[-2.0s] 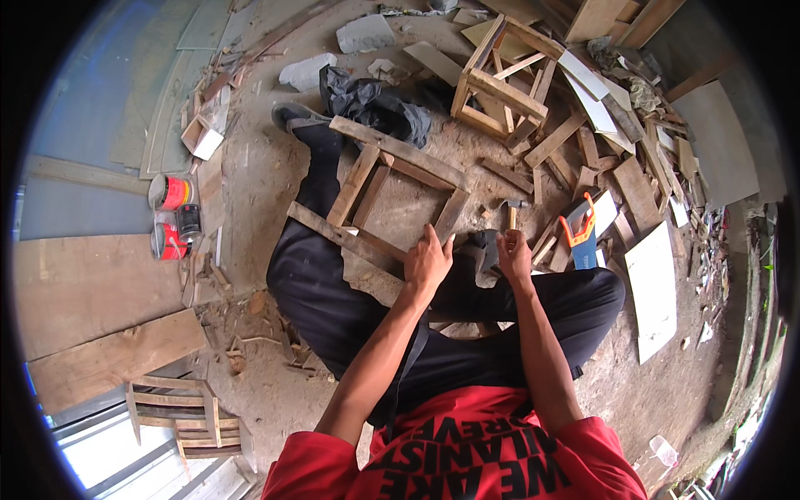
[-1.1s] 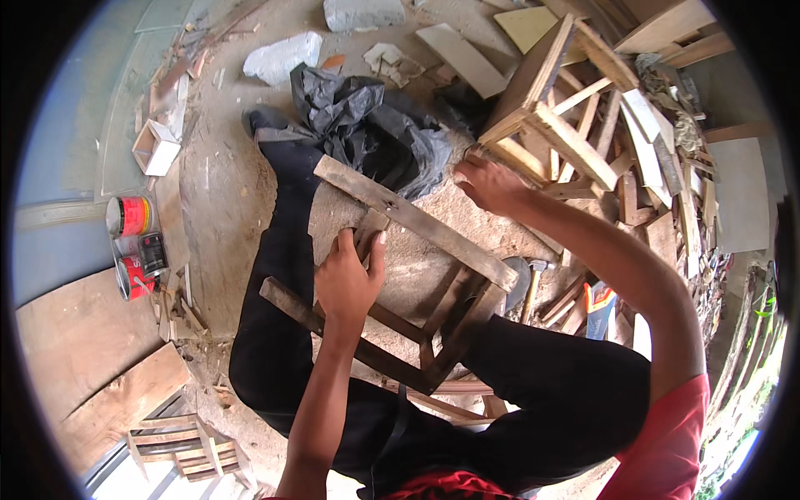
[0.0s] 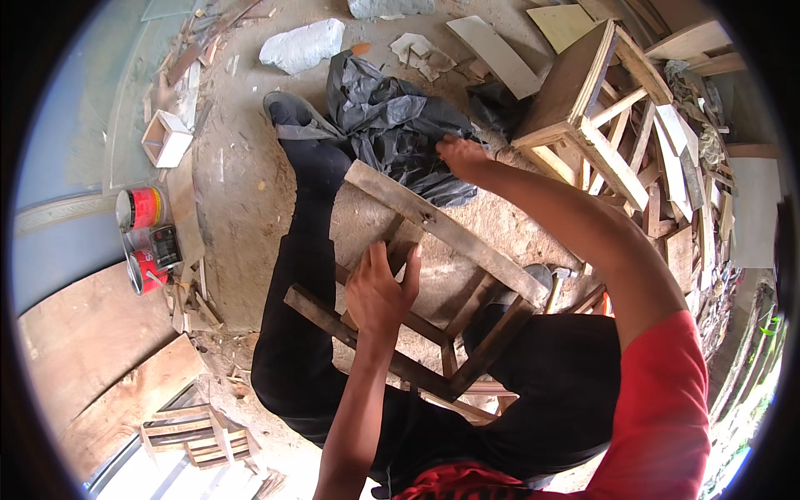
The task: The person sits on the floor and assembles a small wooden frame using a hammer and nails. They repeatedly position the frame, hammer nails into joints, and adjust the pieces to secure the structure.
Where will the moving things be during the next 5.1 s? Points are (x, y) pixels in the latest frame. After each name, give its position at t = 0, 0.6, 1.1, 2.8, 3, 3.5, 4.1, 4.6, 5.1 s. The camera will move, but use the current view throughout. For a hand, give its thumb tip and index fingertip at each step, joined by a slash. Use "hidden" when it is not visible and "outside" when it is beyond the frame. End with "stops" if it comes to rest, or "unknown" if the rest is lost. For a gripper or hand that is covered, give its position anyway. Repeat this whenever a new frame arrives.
small weathered wooden frame: (419, 285) (415, 283) (421, 316) (425, 294) (435, 284) (426, 296) (433, 272) (442, 271) (451, 276)
claw hammer with wooden handle: (554, 294) (554, 294) (554, 294) (553, 292) (568, 288) (598, 385) (523, 470) (529, 427) (540, 418)
small metal nail: hidden hidden (503, 275) (487, 295) (503, 286) hidden hidden hidden hidden
left hand: (415, 250)/(386, 251) (416, 246)/(388, 247) (440, 287)/(434, 262) (490, 292)/(487, 285) (501, 289)/(499, 283) (469, 352)/(468, 350) (496, 309)/(494, 305) (492, 325)/(489, 319) (481, 336)/(483, 320)
right hand: (451, 158)/(442, 151) (433, 140)/(433, 134) (520, 287)/(510, 269) (538, 285)/(552, 279) (555, 281)/(565, 272) (598, 337)/(586, 320) (523, 425)/(516, 417) (527, 390)/(513, 384) (534, 387)/(515, 373)

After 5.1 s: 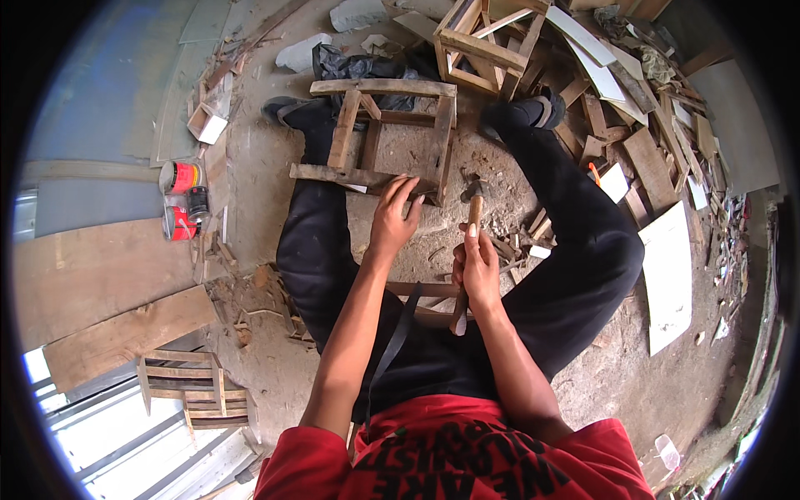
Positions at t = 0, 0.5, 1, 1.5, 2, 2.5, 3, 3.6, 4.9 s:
claw hammer with wooden handle: (471, 241) (476, 249) (463, 257) stops
right hand: (471, 229)/(458, 230) (474, 242)/(467, 240) (462, 250)/(455, 259) stops

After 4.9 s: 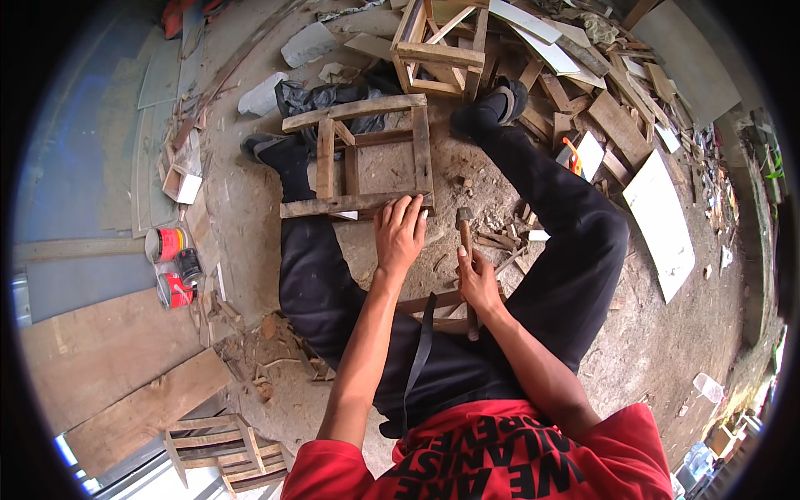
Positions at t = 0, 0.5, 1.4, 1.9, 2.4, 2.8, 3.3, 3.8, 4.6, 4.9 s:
claw hammer with wooden handle: (468, 256) (468, 256) (445, 229) (446, 231) (444, 229) (444, 227) (451, 227) stops
right hand: (461, 250)/(457, 259) (463, 249)/(459, 263) (438, 226)/(438, 225) (440, 230)/(439, 233) (436, 229)/(437, 231) (437, 226)/(439, 230) (442, 226)/(445, 230) (447, 229)/(448, 235) stops

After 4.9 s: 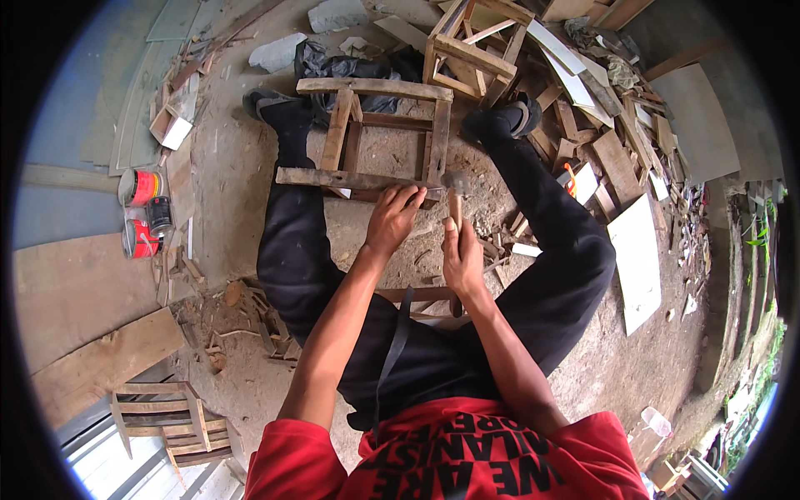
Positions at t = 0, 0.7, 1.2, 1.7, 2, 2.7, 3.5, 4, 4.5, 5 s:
small weathered wooden frame: (371, 137) (372, 139) (371, 136) (370, 138) (370, 137) (371, 138) (374, 139) (398, 141) stops
claw hammer with wooden handle: (456, 226) (455, 226) (459, 225) (453, 227) (457, 230) (472, 204) (490, 265) (493, 253) (498, 248) (498, 248)
small metal nail: (432, 187) (434, 189) hidden hidden hidden hidden hidden (416, 184) (426, 185) (430, 185)
left hand: (415, 204)/(426, 189) (416, 208)/(425, 189) (417, 207)/(424, 187) (415, 208)/(425, 189) (415, 206)/(423, 186) (420, 210)/(424, 188) (422, 189)/(420, 185) (407, 185)/(407, 182) (421, 187)/(422, 180) (426, 192)/(428, 183)
right hand: (450, 223)/(450, 231) (448, 223)/(444, 227) (451, 223)/(452, 230) (446, 227)/(450, 234) (449, 229)/(452, 241) (462, 205)/(454, 213) (493, 252)/(476, 268) (496, 243)/(474, 258) (504, 241)/(476, 255) (502, 241)/(477, 255)

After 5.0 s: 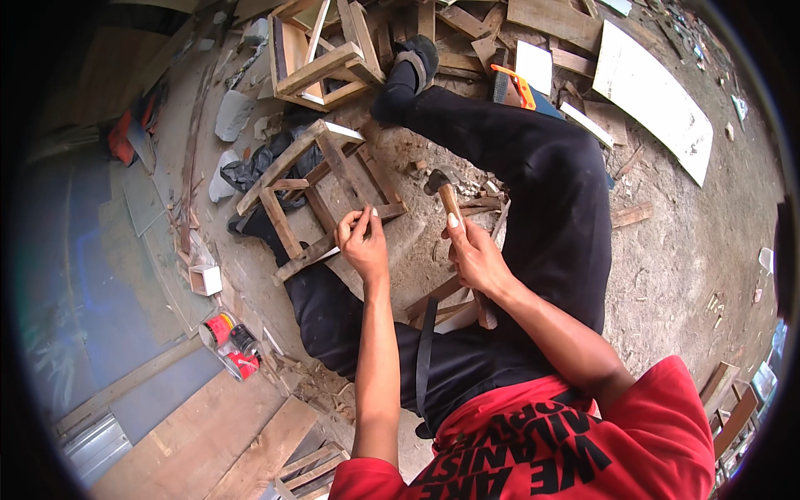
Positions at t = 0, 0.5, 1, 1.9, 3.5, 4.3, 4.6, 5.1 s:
small weathered wooden frame: (320, 196) (316, 198) (317, 196) (315, 201) (304, 207) stops
claw hammer with wooden handle: (458, 225) (457, 226) (457, 226) (451, 232) (404, 229) (416, 225) (417, 220) (419, 218)
left hand: (374, 215)/(369, 208) (379, 218)/(374, 214) (376, 215)/(371, 211) (355, 212)/(353, 207) (374, 209)/(370, 205) (380, 209)/(376, 207) (376, 207)/(373, 205) (373, 214)/(370, 210)
right hand: (452, 220)/(446, 243) (449, 221)/(447, 243) (450, 221)/(448, 245) (443, 224)/(444, 248) (391, 231)/(408, 240) (405, 226)/(420, 237) (405, 219)/(420, 234) (409, 217)/(421, 233)

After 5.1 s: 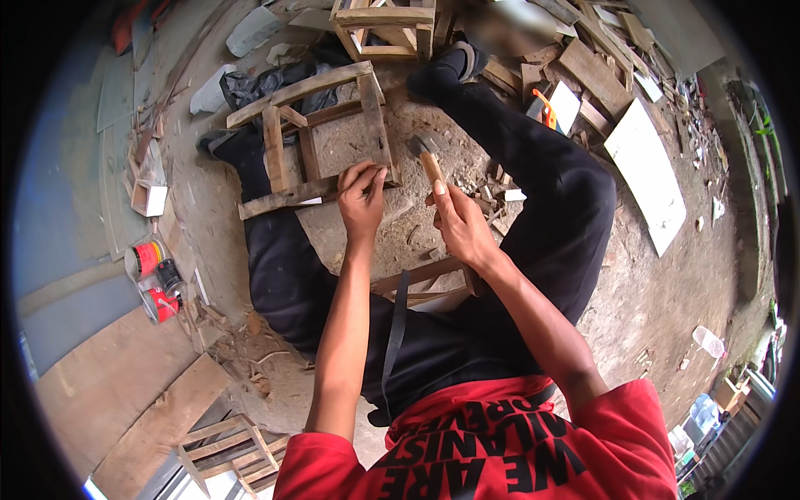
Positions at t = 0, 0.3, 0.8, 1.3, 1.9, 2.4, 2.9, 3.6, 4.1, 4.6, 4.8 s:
claw hammer with wooden handle: (441, 190) (444, 191) (450, 192) (448, 193) (439, 200) (423, 210) (428, 204) (428, 209) (447, 222) (448, 202) (452, 202)
left hand: (384, 172)/(381, 167) (381, 178)/(379, 173) (377, 177)/(374, 172) (380, 178)/(377, 175) (381, 179)/(378, 174) (392, 179)/(388, 172) (394, 178)/(392, 170) (397, 178)/(393, 171) (366, 145)/(362, 147) (387, 162)/(375, 169) (406, 183)/(376, 169)
right hand: (437, 184)/(432, 207) (443, 186)/(437, 207) (446, 187)/(446, 212) (445, 187)/(445, 214) (434, 198)/(437, 221) (419, 207)/(420, 226) (419, 205)/(422, 220) (420, 209)/(428, 219) (439, 234)/(448, 213) (440, 212)/(444, 216) (445, 211)/(450, 216)

